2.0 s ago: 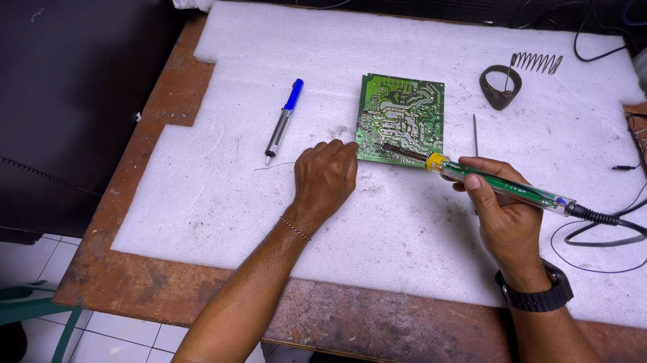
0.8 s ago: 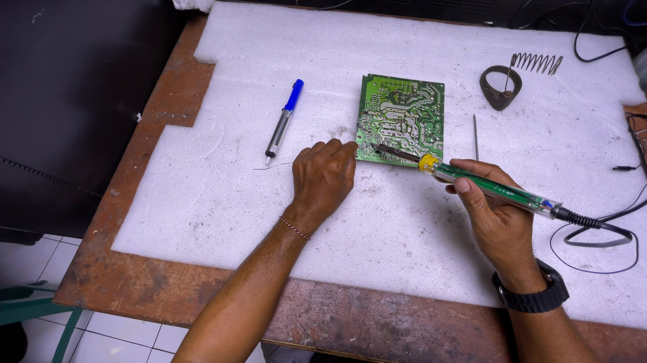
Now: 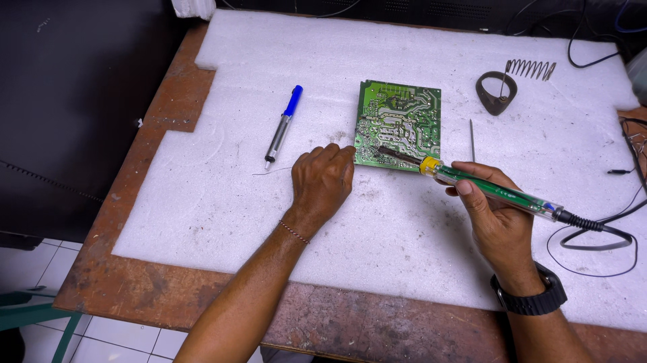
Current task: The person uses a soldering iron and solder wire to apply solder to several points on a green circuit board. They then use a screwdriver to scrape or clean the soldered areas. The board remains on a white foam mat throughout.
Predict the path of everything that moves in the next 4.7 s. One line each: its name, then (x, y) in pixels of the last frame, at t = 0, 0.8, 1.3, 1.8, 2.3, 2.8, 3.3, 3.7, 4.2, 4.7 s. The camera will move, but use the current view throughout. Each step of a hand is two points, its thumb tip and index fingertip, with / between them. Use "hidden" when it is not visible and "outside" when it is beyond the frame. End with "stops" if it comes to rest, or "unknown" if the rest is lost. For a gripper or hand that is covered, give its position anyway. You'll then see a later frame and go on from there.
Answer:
soldering iron with yellow collar: (465, 178) (459, 182) (477, 177) (458, 184) (462, 184) (459, 183) (454, 186) (450, 187) (447, 189) (455, 187)
right hand: (460, 184)/(456, 167) (454, 187)/(449, 171) (472, 182)/(469, 163) (451, 189)/(447, 171) (455, 188)/(457, 173) (452, 188)/(452, 170) (447, 193)/(446, 174) (444, 194)/(444, 174) (441, 195)/(439, 177) (448, 193)/(448, 174)

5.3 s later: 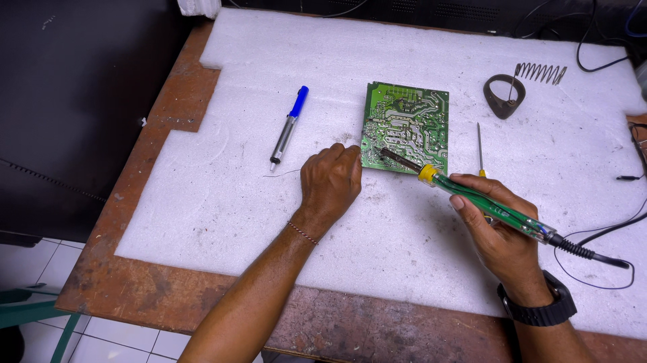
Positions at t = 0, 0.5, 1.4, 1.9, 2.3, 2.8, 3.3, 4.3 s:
soldering iron with yellow collar: (462, 193) (463, 193) (462, 193) (485, 189) (493, 181) (482, 183) (473, 184) (470, 184)
thin solder wire: (297, 170) (295, 171) (293, 169) (283, 167) (287, 166) (292, 167) stops
left hand: (356, 155)/(357, 153) (353, 154)/(351, 163) (355, 153)/(350, 162) (344, 151)/(344, 149) (351, 153)/(348, 156) (357, 156)/(354, 159) (353, 154)/(352, 154) (358, 152)/(356, 158)
right hand: (456, 199)/(453, 179) (455, 200)/(455, 180) (453, 201)/(454, 179) (477, 194)/(475, 177) (495, 176)/(487, 167) (482, 181)/(474, 170) (470, 186)/(468, 171) (467, 187)/(463, 170)

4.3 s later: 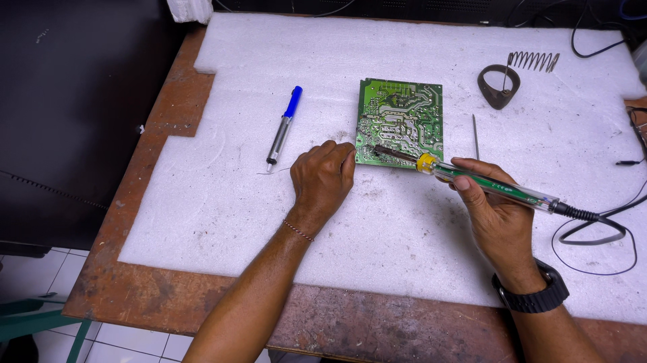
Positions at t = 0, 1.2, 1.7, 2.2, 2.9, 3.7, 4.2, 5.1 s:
soldering iron with yellow collar: (462, 175) (459, 176) (458, 178) (442, 196) (419, 211) (458, 181) (466, 170) (515, 157)
thin solder wire: (288, 168) (288, 167) (279, 166) (266, 169) (267, 169) (267, 170) (270, 169) (277, 169)
left hand: (351, 150)/(350, 155) (351, 148)/(349, 155) (340, 142)/(343, 141) (332, 140)/(335, 140) (334, 141)/(336, 140) (334, 141)/(336, 139) (337, 142)/(340, 142) (340, 145)/(345, 144)
right hand: (460, 179)/(455, 162) (455, 181)/(452, 163) (453, 182)/(449, 166) (434, 207)/(427, 184) (435, 228)/(406, 217) (452, 187)/(452, 170) (464, 170)/(462, 157) (544, 141)/(519, 163)

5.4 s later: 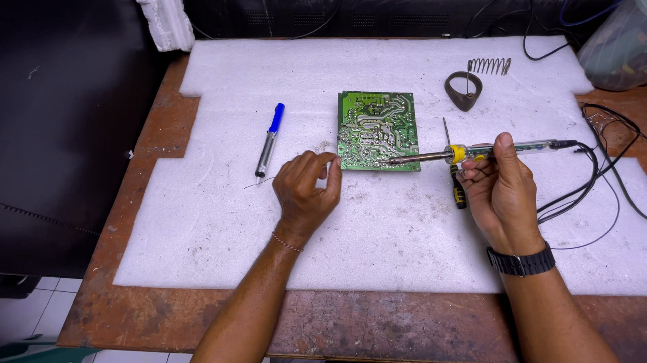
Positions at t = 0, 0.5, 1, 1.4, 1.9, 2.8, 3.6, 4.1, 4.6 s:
soldering iron with yellow collar: (481, 151) (471, 152) (490, 147) (548, 134) (553, 133) (487, 151) (501, 148) (492, 150) (492, 149)
thin solder wire: (272, 178) (285, 179) (271, 182) (268, 187) (281, 201) stops
black and yellow screwdriver: (452, 166) (452, 166) (452, 166) (452, 166) (458, 164) (353, 187) (360, 196) (372, 197) (375, 199)
left hand: (336, 157)/(336, 160) (354, 166)/(350, 178) (327, 161)/(324, 170) (311, 185)/(312, 189) (479, 204)/(464, 196) (340, 229)/(337, 194) (354, 238)/(347, 202) (361, 239)/(360, 230) (366, 243)/(365, 232)
right hand: (502, 136)/(489, 159) (492, 139)/(470, 149) (513, 133)/(489, 140) (574, 125)/(551, 131) (577, 123)/(553, 127) (500, 153)/(489, 144) (518, 149)/(502, 140) (509, 146)/(491, 145) (512, 136)/(499, 148)

